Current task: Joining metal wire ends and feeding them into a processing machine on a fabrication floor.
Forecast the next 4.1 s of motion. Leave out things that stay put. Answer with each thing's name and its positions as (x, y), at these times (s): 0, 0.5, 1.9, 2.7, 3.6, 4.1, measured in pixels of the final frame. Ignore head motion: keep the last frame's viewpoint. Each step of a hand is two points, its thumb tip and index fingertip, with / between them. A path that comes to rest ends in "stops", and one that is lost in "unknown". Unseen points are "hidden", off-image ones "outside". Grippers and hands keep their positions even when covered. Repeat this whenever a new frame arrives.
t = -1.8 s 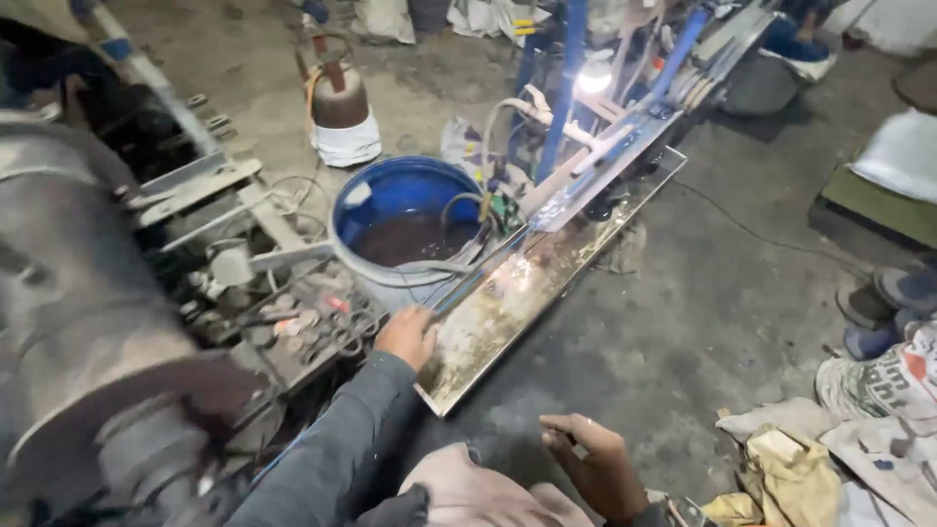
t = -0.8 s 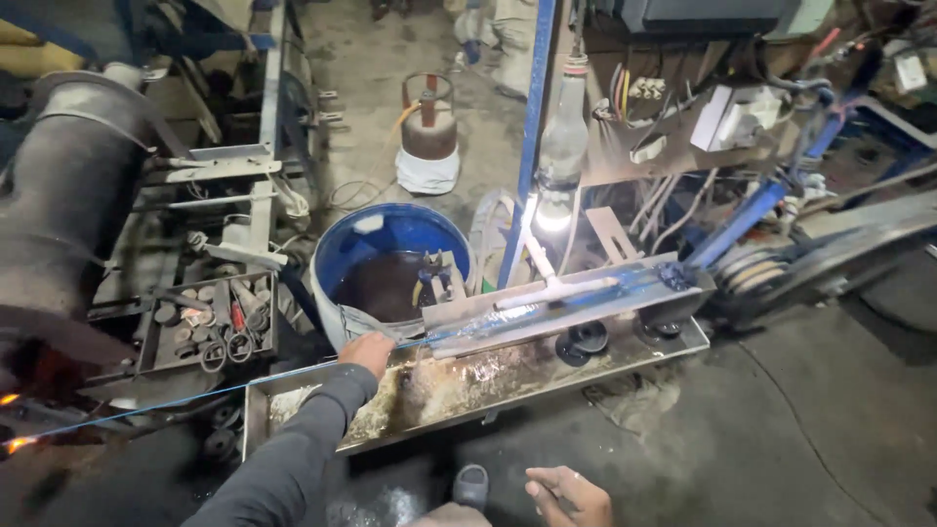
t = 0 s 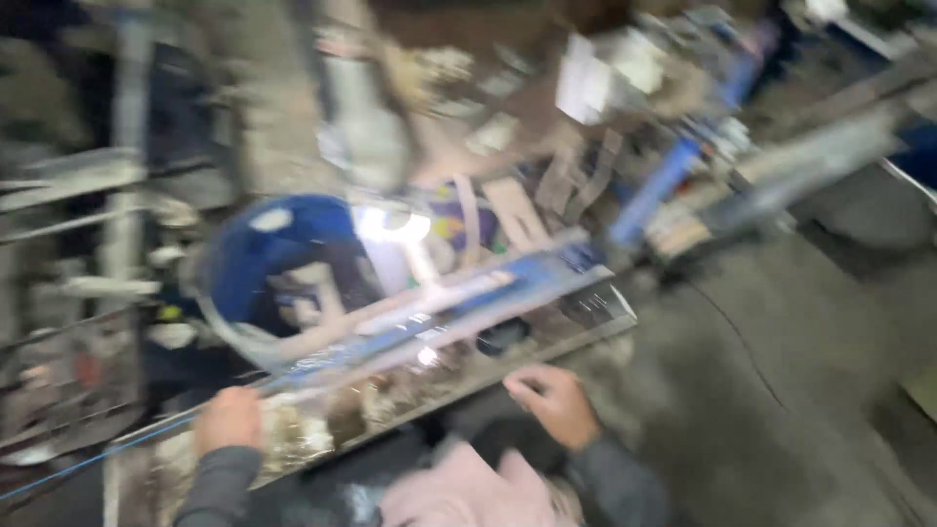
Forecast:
dark blue crumpled rag: (580, 259) (580, 259) (567, 264) (552, 274) stops
small thin metal tool: (533, 386) (650, 291) hidden hidden hidden hidden
left hand: (247, 411)/(251, 412) (448, 455)/(438, 483) (556, 275)/(560, 256) (544, 290)/(544, 264) (560, 318)/(551, 280) (579, 340)/(582, 310)
right hand: (510, 384)/(509, 386) (640, 300)/(638, 309) (578, 275)/(570, 258) (564, 297)/(562, 265) (582, 291)/(579, 258) (620, 272)/(626, 259)

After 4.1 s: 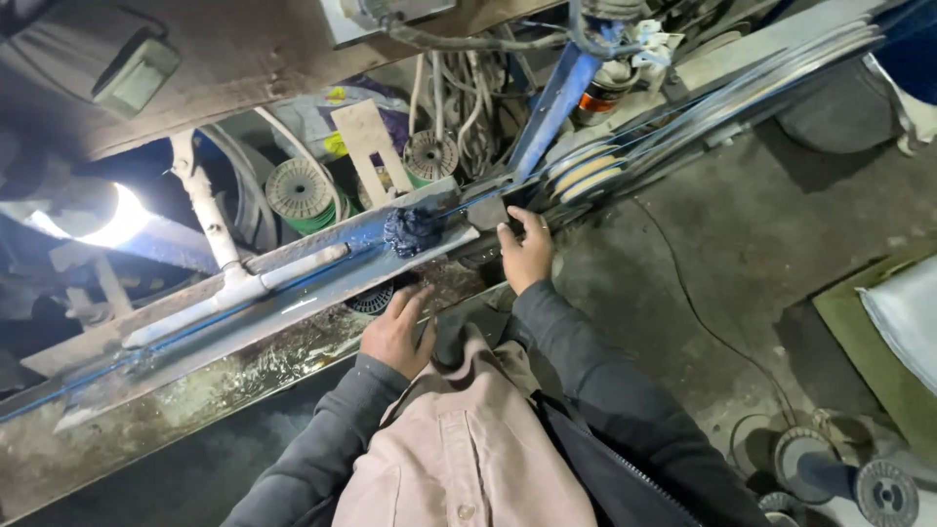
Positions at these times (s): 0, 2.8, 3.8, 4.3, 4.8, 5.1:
left hand: (431, 322)/(434, 288) (437, 248)/(427, 263) (444, 305)/(435, 305) (505, 336)/(501, 314) (753, 330)/(765, 323) (838, 326)/(832, 295)
right hand: (501, 227)/(510, 210) (494, 222)/(490, 204) (494, 285)/(491, 258) (519, 313)/(515, 286) (773, 320)/(744, 312) (849, 303)/(837, 324)

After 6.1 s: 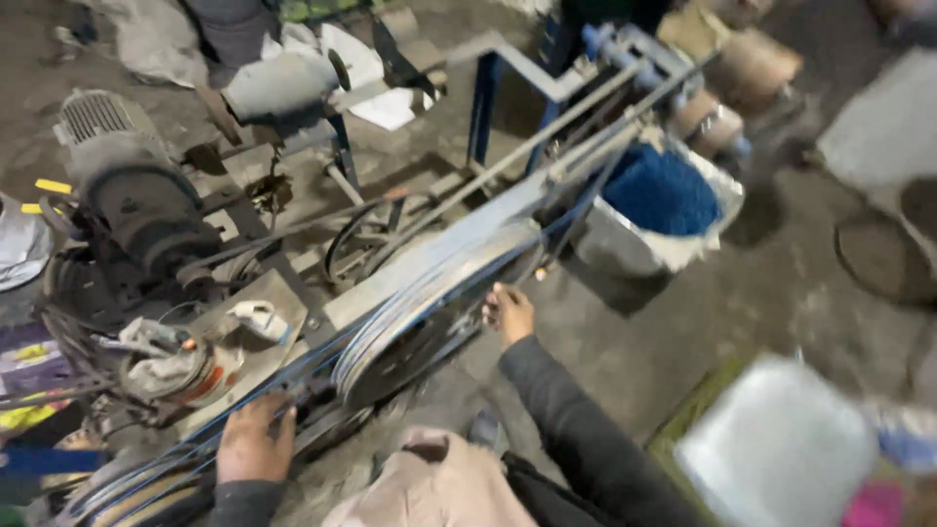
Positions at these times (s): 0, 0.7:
thin blue coated wire: (278, 388) (317, 382)
left hand: (291, 412)/(287, 396) (329, 393)/(329, 375)

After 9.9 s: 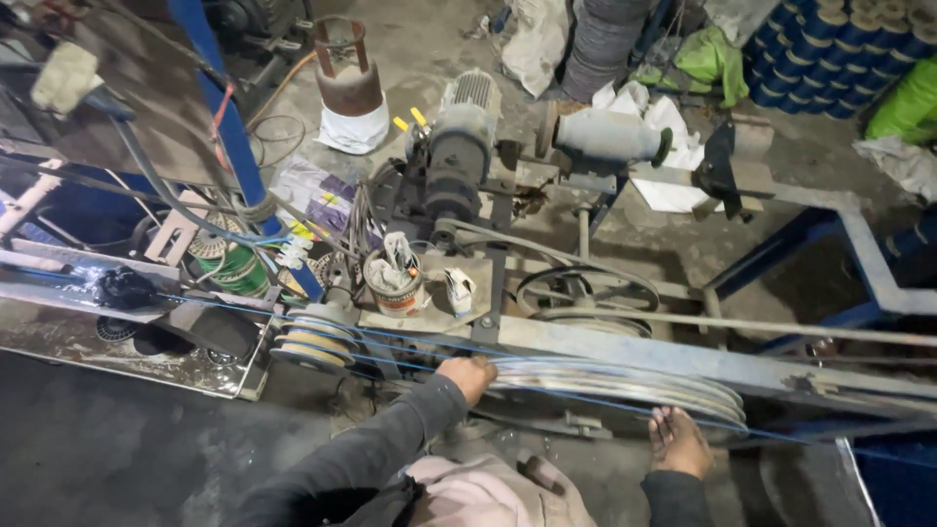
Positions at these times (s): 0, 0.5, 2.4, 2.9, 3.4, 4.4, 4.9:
thin blue coated wire: (471, 359) (468, 360) (380, 346) (385, 347) (410, 354) (463, 368) (465, 369)
left hand: (480, 379)/(486, 377) (483, 384)/(484, 381) (394, 358)/(398, 360) (400, 363)/(401, 364) (418, 383)/(423, 380) (462, 389)/(479, 384) (469, 391)/(478, 386)

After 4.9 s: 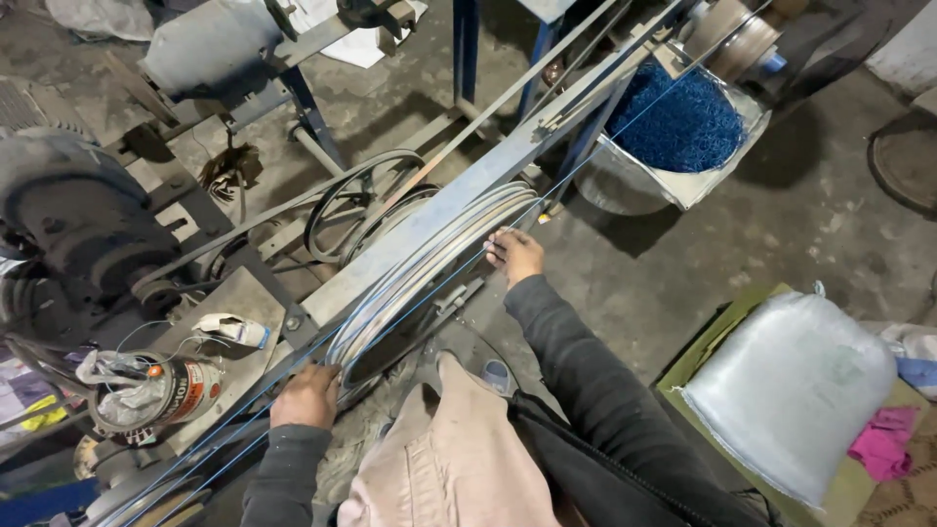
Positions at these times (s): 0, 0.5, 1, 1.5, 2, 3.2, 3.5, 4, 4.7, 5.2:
small thin metal tool: hidden hidden hidden hidden (475, 305) hidden hidden (398, 332) (397, 333) (390, 336)
thin blue coated wire: (313, 370) (311, 370) (308, 372) (309, 374) (306, 380) (279, 407) (283, 405) (290, 394) stops
left hand: (334, 382)/(339, 369) (332, 382)/(335, 371) (332, 385)/(335, 371) (331, 384)/(333, 372) (327, 387)/(326, 379) (296, 416)/(296, 404) (303, 411)/(303, 402) (324, 394)/(317, 388) stops
right hand: (497, 232)/(501, 234) (494, 235)/(503, 235) (496, 235)/(499, 237) (489, 240)/(492, 244) (458, 306)/(456, 305) (386, 343)/(379, 335) (383, 342)/(377, 337) (386, 340)/(379, 335) (384, 342)/(377, 335) (379, 344)/(372, 339)

